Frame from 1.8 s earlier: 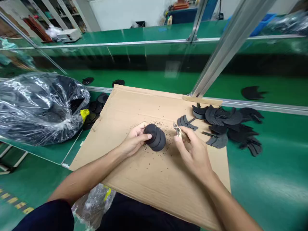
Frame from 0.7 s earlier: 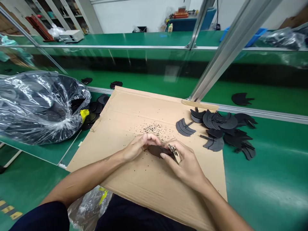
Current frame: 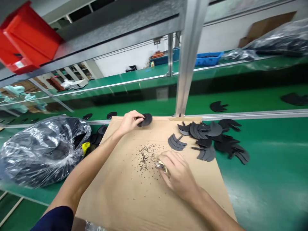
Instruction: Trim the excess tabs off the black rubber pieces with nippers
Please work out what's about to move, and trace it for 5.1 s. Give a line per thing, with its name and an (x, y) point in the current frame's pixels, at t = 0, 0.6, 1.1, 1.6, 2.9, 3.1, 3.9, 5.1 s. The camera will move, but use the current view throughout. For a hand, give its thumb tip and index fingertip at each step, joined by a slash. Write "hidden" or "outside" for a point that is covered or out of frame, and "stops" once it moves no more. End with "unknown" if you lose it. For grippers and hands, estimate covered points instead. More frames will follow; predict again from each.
nippers with cream handles: (162, 167) (157, 177) (165, 171) (172, 166) stops
black rubber piece set: (145, 119) (138, 115) (133, 112) stops
black rubber piece set: (218, 107) (218, 107) (217, 113) (220, 109) (165, 145) stops
left hand: (142, 118)/(144, 119) (158, 120)/(155, 123) (216, 114)/(217, 109) (222, 110)/(220, 107) (165, 195)/(165, 165) (161, 159)/(160, 143) (154, 148)/(155, 146) (137, 143)/(140, 142)
right hand: (162, 165)/(156, 161) (155, 177)/(155, 170) (157, 171)/(158, 173) (169, 160)/(167, 158) (168, 146)/(169, 147) stops

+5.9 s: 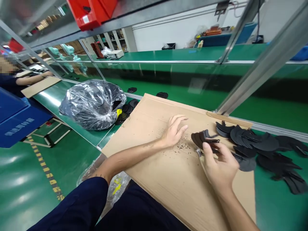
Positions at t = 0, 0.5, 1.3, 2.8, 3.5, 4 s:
black rubber piece set: (202, 139) (203, 140) (205, 139) (196, 144) (192, 149) (195, 146)
black oval rubber piece: hidden hidden hidden (137, 127) (189, 138) (170, 128)
left hand: (188, 124)/(187, 119) (150, 121)/(155, 123) (172, 119)/(170, 115) (135, 126)/(138, 126) (187, 136)/(191, 140) (168, 123)/(170, 121)
right hand: (205, 143)/(205, 142) (205, 143)/(205, 143) (208, 143)/(207, 142) (201, 143)/(199, 143) (191, 149)/(193, 148) (193, 146)/(199, 142)

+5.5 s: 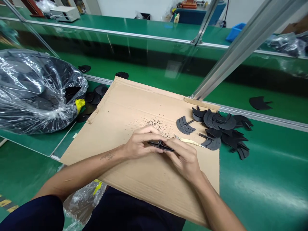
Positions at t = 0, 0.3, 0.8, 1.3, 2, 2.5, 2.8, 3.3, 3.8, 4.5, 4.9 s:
nippers with cream handles: (187, 141) (187, 141) (187, 141) (187, 141) (174, 144) (167, 148) (166, 150) (168, 146) (167, 143) (163, 141) (164, 143)
black rubber piece set: (161, 146) (160, 149) (161, 146) (148, 131) (146, 140) (145, 144) (145, 145) (146, 142) (148, 128) (151, 133) (151, 134)
black oval rubber piece: (155, 143) (155, 147) (156, 145) (147, 124) (148, 135) (148, 139) (148, 140) (149, 137) (148, 126) (150, 132) (151, 134)
left hand: (163, 150)/(168, 140) (164, 150)/(168, 144) (165, 152)/(168, 143) (152, 120)/(149, 120) (154, 130)/(153, 133) (156, 137)/(152, 139) (156, 139)/(151, 141) (156, 132)/(155, 136) (152, 118)/(152, 119) (155, 123)/(153, 124) (156, 123)/(153, 126)
right hand: (165, 148)/(159, 141) (164, 148)/(157, 143) (163, 149)/(157, 145) (176, 153)/(180, 139) (165, 148)/(163, 134) (162, 151)/(158, 136) (162, 153)/(156, 137) (164, 147)/(158, 138) (164, 143)/(164, 134) (167, 142)/(161, 133) (167, 143)/(161, 134)

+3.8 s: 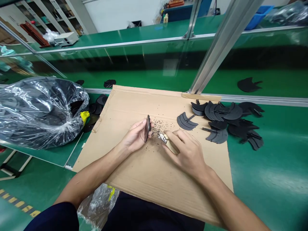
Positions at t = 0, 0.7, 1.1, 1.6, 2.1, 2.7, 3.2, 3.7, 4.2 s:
nippers with cream handles: (167, 142) (163, 141) (163, 142) (183, 141) (188, 149) stops
black rubber piece set: (147, 129) (150, 134) (150, 135) (152, 132) (161, 137) (169, 137) (168, 139) (168, 141) (166, 137)
black oval rubber piece: (147, 128) (150, 133) (150, 135) (148, 132) (154, 133) (156, 132) (159, 136) (164, 139) (163, 136)
left hand: (150, 119)/(150, 120) (153, 124)/(152, 125) (154, 123)/(152, 127) (149, 121)/(146, 125) (156, 129)/(153, 129) (156, 128)/(159, 126) (159, 133)/(158, 126) (166, 154)/(161, 131) (159, 136)/(160, 135)
right hand: (165, 142)/(163, 133) (167, 141)/(160, 133) (168, 142)/(161, 134) (178, 135)/(178, 133) (174, 136)/(169, 129) (171, 135)/(170, 135) (171, 136)/(169, 135) (178, 141)/(169, 142) (182, 137)/(171, 128)

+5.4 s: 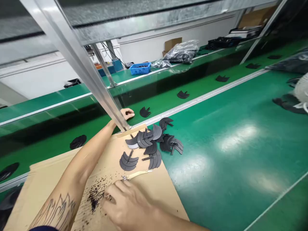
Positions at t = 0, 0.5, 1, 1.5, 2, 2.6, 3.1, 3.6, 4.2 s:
black rubber piece set: (145, 112) (123, 113) (77, 192) (66, 209) (73, 212) (86, 207) (62, 228) (70, 227) (66, 224)
black oval rubber piece: hidden hidden hidden hidden outside (86, 209) (88, 210) (87, 202) (84, 209)
left hand: (135, 114)/(134, 114) (125, 111)/(119, 113) (100, 186)/(103, 189) outside outside (80, 213)/(90, 195) (82, 217)/(93, 196) (83, 204)/(86, 192) (83, 213)/(85, 202)
right hand: (107, 208)/(108, 206) (113, 198)/(110, 201) (92, 188)/(98, 169) (84, 189)/(104, 169) (89, 197)/(103, 180) (105, 192)/(113, 186) (86, 200)/(95, 197) (92, 199)/(102, 184) (87, 211)/(95, 202)

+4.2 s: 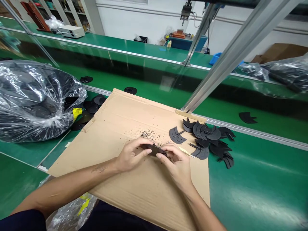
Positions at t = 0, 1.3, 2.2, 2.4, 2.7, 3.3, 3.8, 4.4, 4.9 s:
nippers with cream handles: (184, 150) (184, 150) (184, 150) (184, 150) (184, 150) (184, 150) (164, 148) (155, 154) (158, 148)
black rubber piece set: (157, 151) (151, 155) (150, 159) (144, 163) (144, 168) (144, 138) (138, 138) (140, 142) (145, 143)
black oval rubber piece: (152, 149) (147, 154) (146, 158) (145, 164) (146, 169) (141, 137) (137, 138) (140, 142) (145, 138)
left hand: (150, 150)/(153, 144) (154, 159)/(158, 152) (139, 149)/(159, 156) (150, 161)/(155, 160) (152, 165)/(155, 165) (144, 136)/(143, 133) (144, 135)/(146, 129) (147, 136)/(147, 133) (146, 139)/(146, 125)
right hand: (158, 152)/(160, 151) (157, 157)/(152, 155) (154, 158)/(149, 158) (152, 161)/(151, 156) (154, 163)/(154, 162) (163, 154)/(168, 144) (170, 153)/(163, 141) (157, 154)/(154, 145) (162, 150)/(160, 139)

